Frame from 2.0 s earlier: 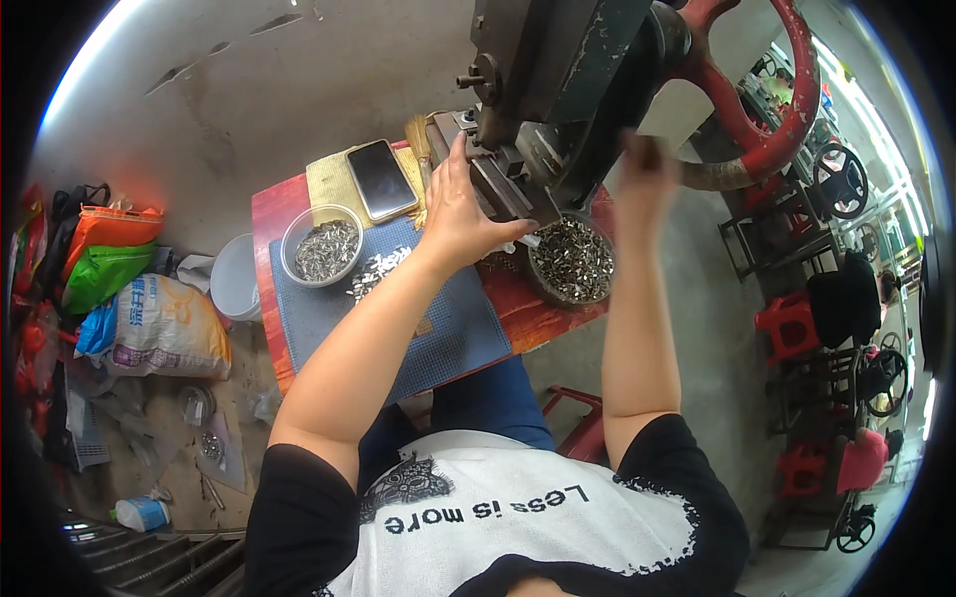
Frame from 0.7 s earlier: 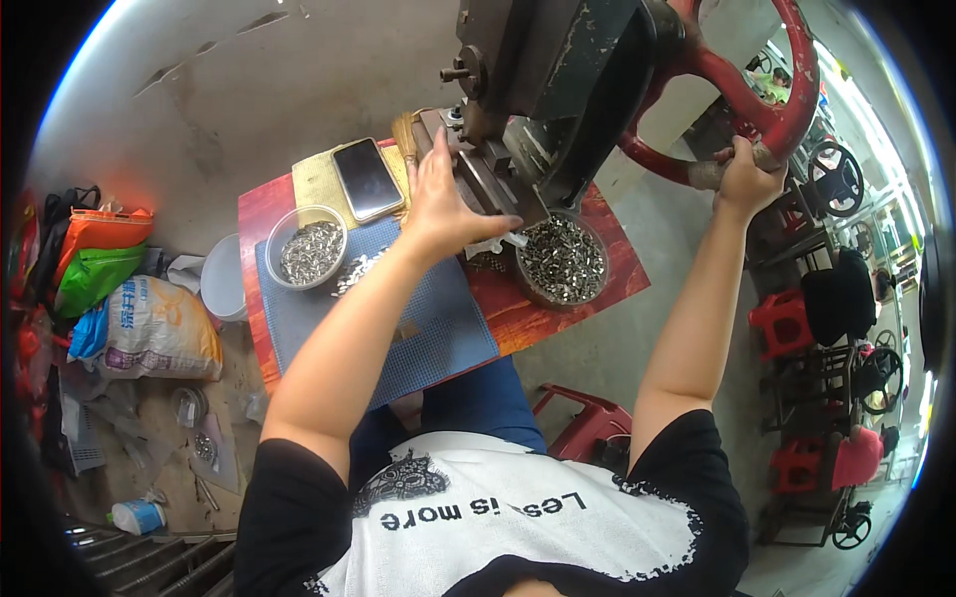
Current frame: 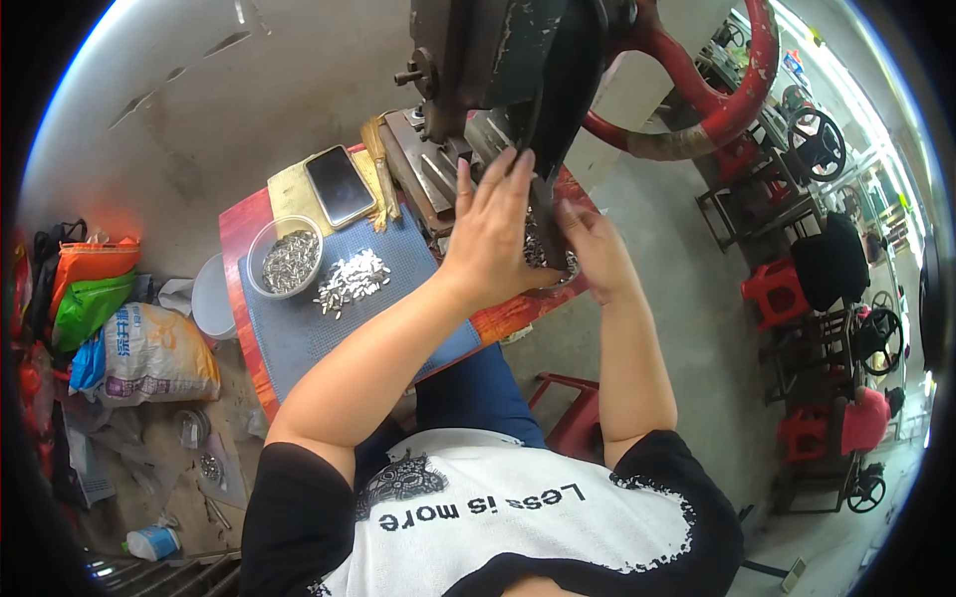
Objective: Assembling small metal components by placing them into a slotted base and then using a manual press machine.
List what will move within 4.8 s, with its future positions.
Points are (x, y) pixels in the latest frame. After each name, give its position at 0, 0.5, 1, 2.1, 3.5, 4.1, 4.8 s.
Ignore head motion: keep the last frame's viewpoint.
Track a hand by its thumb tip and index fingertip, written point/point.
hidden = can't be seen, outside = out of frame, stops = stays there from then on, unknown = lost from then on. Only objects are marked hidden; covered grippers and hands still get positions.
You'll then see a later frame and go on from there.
slotted metal base: (548, 227) (568, 225) (356, 333) (319, 364) stops
left hand: (550, 271)/(521, 152) (438, 301)/(396, 224) (325, 294)/(317, 280) (330, 330)/(325, 325) (329, 332)/(324, 327) (348, 350)/(345, 343) (341, 352)/(341, 340)
right hand: (562, 203)/(553, 209) (573, 201)/(555, 216) (392, 336)/(386, 309) (407, 321)/(401, 312) (393, 330)/(390, 320) (376, 283)/(363, 270) (373, 258)/(374, 249)

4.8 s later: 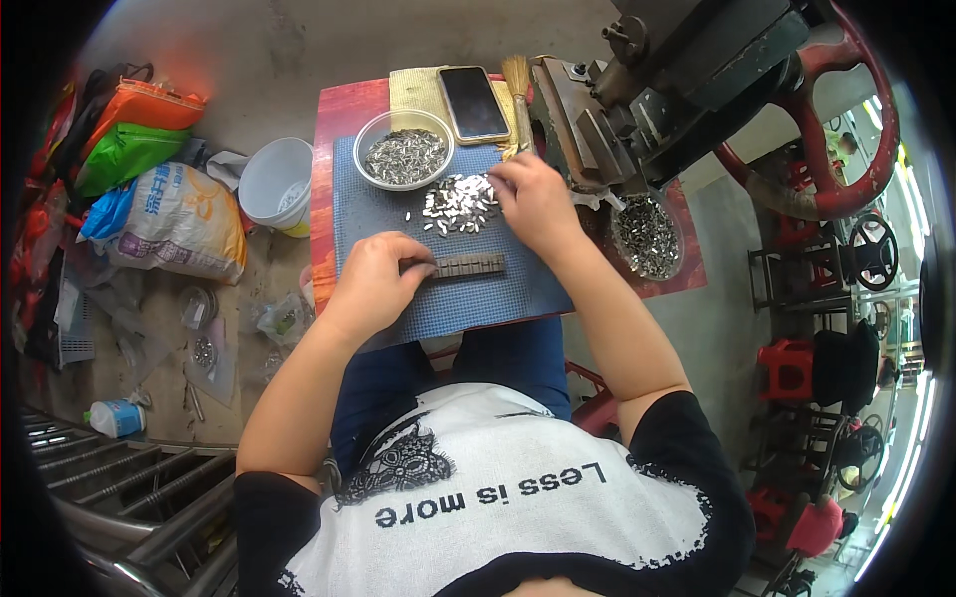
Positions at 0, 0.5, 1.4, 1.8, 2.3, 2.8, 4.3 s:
left hand: (424, 270)/(426, 257) (405, 219)/(401, 211) (441, 269)/(438, 261) (422, 226)/(416, 223) (430, 243)/(429, 234) (448, 267)/(446, 256) (418, 151)/(424, 138)
right hand: (488, 186)/(490, 178) (490, 220)/(490, 211) (454, 235)/(444, 225) (470, 250)/(468, 238) (472, 258)/(471, 246) (493, 248)/(495, 236) (411, 134)/(420, 138)

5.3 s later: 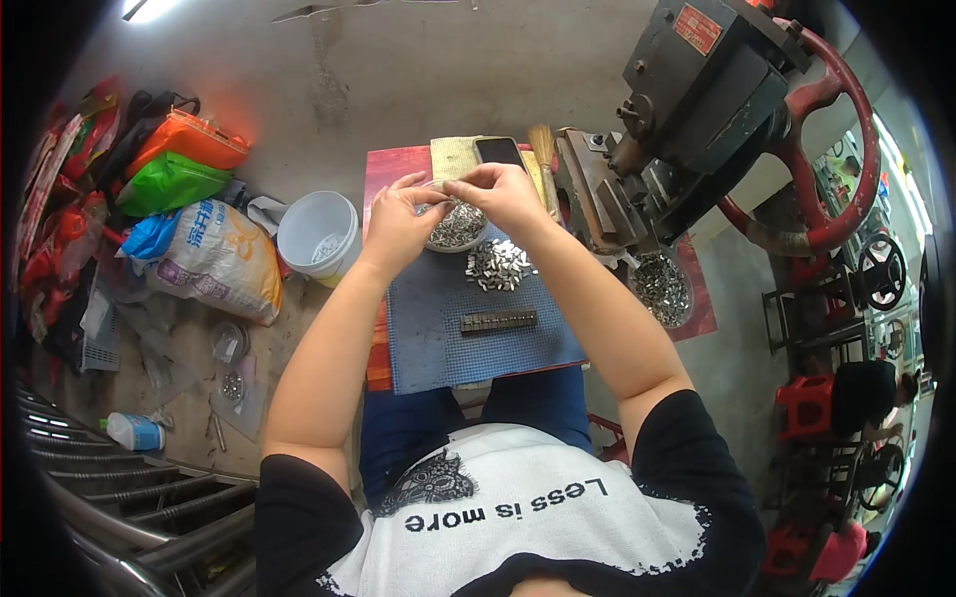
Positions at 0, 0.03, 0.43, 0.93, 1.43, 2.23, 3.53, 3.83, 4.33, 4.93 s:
slotted metal base: (499, 321) (499, 321) (499, 321) (499, 321) (463, 326) (474, 325) (494, 321) stops
flat metal cover strip: (551, 262) (551, 262) (551, 262) (551, 262) (551, 262) (551, 262) (551, 262) (551, 262) (551, 262) (508, 319)
left hand: (450, 206)/(450, 196) (449, 206)/(449, 197) (450, 210)/(441, 203) (452, 210)/(442, 204) (469, 333)/(452, 317) (472, 330)/(456, 320) (469, 330)/(455, 319) (468, 331)/(454, 320) (469, 331)/(456, 321) (458, 317)/(454, 312)
right hand: (446, 184)/(457, 189) (444, 188)/(454, 192) (447, 194)/(454, 198) (449, 198)/(456, 205) (465, 312)/(471, 303) (487, 315)/(491, 304) (519, 314)/(522, 302) (530, 313)/(533, 304) (513, 223)/(520, 221) (527, 322)/(524, 304)

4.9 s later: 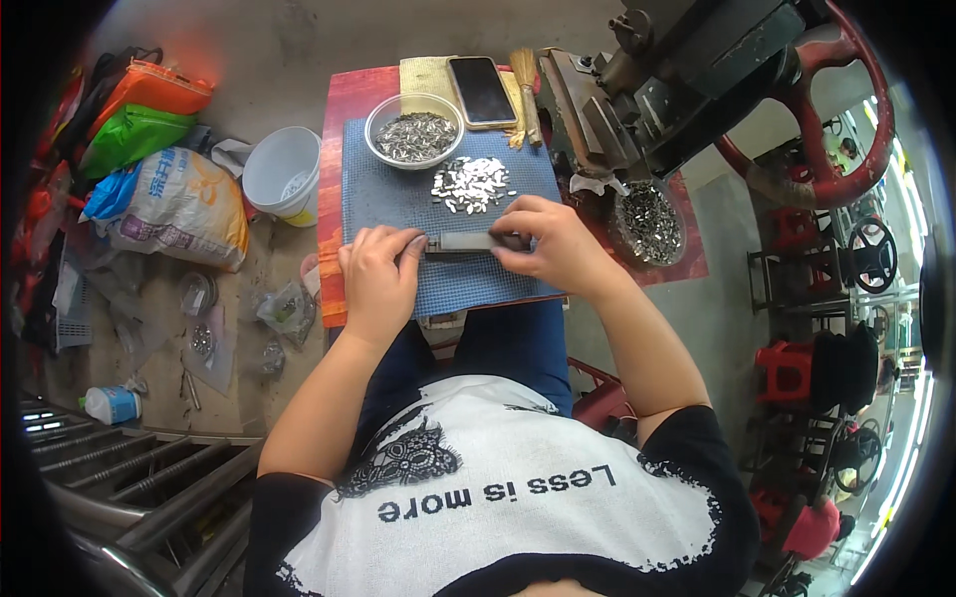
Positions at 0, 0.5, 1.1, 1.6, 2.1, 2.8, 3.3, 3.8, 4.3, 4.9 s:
red press handwheel: (799, 100) (799, 100) (799, 100) (799, 100) (799, 100) (804, 108) (812, 118) (811, 114) stops
slotted metal base: (460, 249) (455, 252) (607, 139) (602, 130) (596, 136) (583, 122) (583, 111) (598, 138) (663, 208) (675, 216)
flat metal cover strip: (478, 240) (457, 244) (630, 131) (625, 120) (618, 129) (601, 115) (599, 105) (614, 131) (589, 144) (556, 163)
left hand: (423, 243)/(419, 238) (431, 247)/(420, 241) (561, 198)/(536, 109) (622, 172)/(582, 78) (619, 176)/(580, 76) (611, 157)/(563, 59) (614, 143)/(569, 54) (618, 178)/(569, 77) (658, 246)/(684, 139) (529, 232)/(518, 155)
right hand: (501, 249)/(499, 229) (484, 258)/(481, 236) (604, 163)/(614, 150) (616, 141)/(625, 140) (630, 125)/(628, 133) (822, 171)/(849, 190) (820, 175)/(836, 184) (808, 173)/(826, 184) (679, 192)/(662, 198) (687, 192)/(670, 195)

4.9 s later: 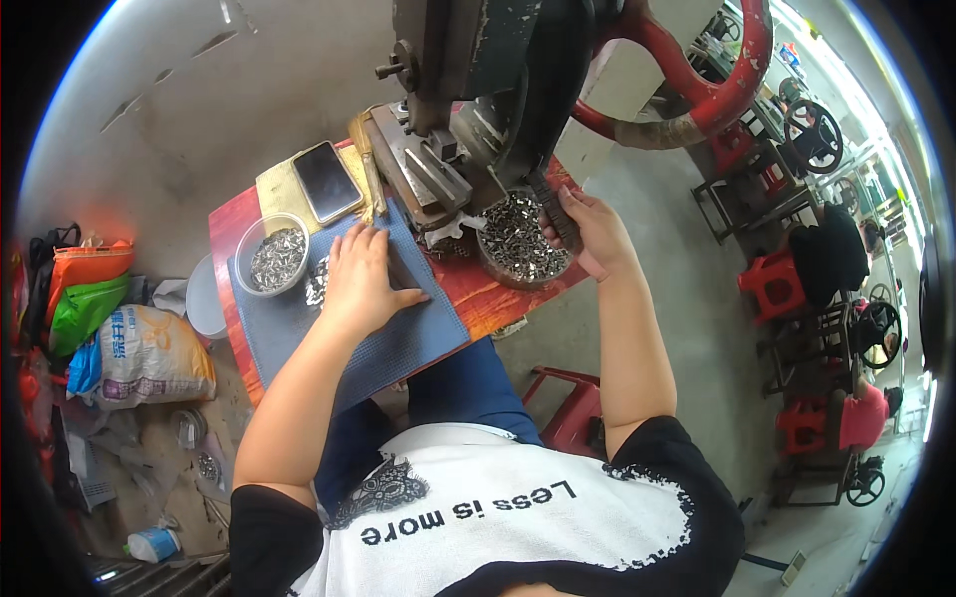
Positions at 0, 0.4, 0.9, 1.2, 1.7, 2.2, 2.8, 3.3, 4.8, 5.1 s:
slotted metal base: (557, 216) (364, 325) (342, 342) stops
flat metal cover strip: (399, 231) (381, 255) stops
left hand: (415, 297)/(379, 229) (323, 285)/(317, 273) (341, 336)/(334, 323) (355, 303)/(350, 294) (339, 305)/(332, 299) (329, 342)/(322, 336) (331, 313)/(328, 306) (336, 325)/(329, 316) (333, 316)/(327, 307) (336, 322)/(332, 314)
right hand: (555, 189)/(540, 201) (371, 340)/(363, 315) (388, 270)/(387, 259) (396, 280)/(392, 267) (400, 322)/(397, 310) (367, 293)/(366, 279) (388, 328)/(385, 318) (366, 295)/(373, 286) (380, 316)/(379, 309) (370, 287)/(374, 277)

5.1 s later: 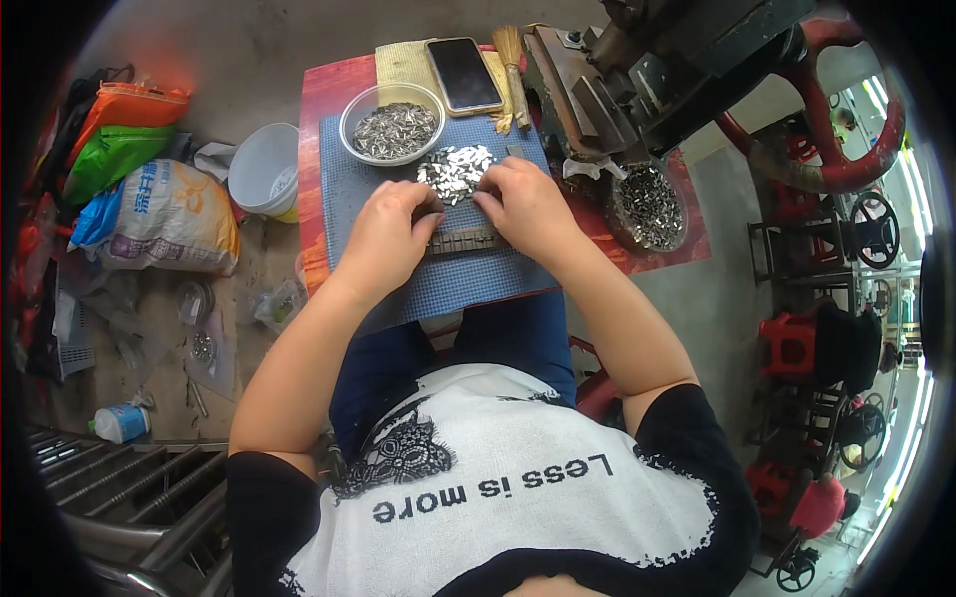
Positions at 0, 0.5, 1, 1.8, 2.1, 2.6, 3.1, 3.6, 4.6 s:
left hand: (434, 220)/(431, 210) (419, 221)/(425, 213) (440, 244)/(437, 233) (421, 210)/(423, 202) (421, 214)/(425, 205) (428, 231)/(434, 214) (601, 546)/(617, 504) (641, 489)/(657, 442) (409, 141)/(407, 121)
right hand: (481, 196)/(487, 187) (473, 242)/(475, 228) (478, 241)/(479, 228) (454, 204)/(459, 194) (462, 210)/(466, 200) (467, 249)/(462, 233) (526, 219)/(522, 204) (528, 214)/(525, 200) (508, 177)/(503, 163)

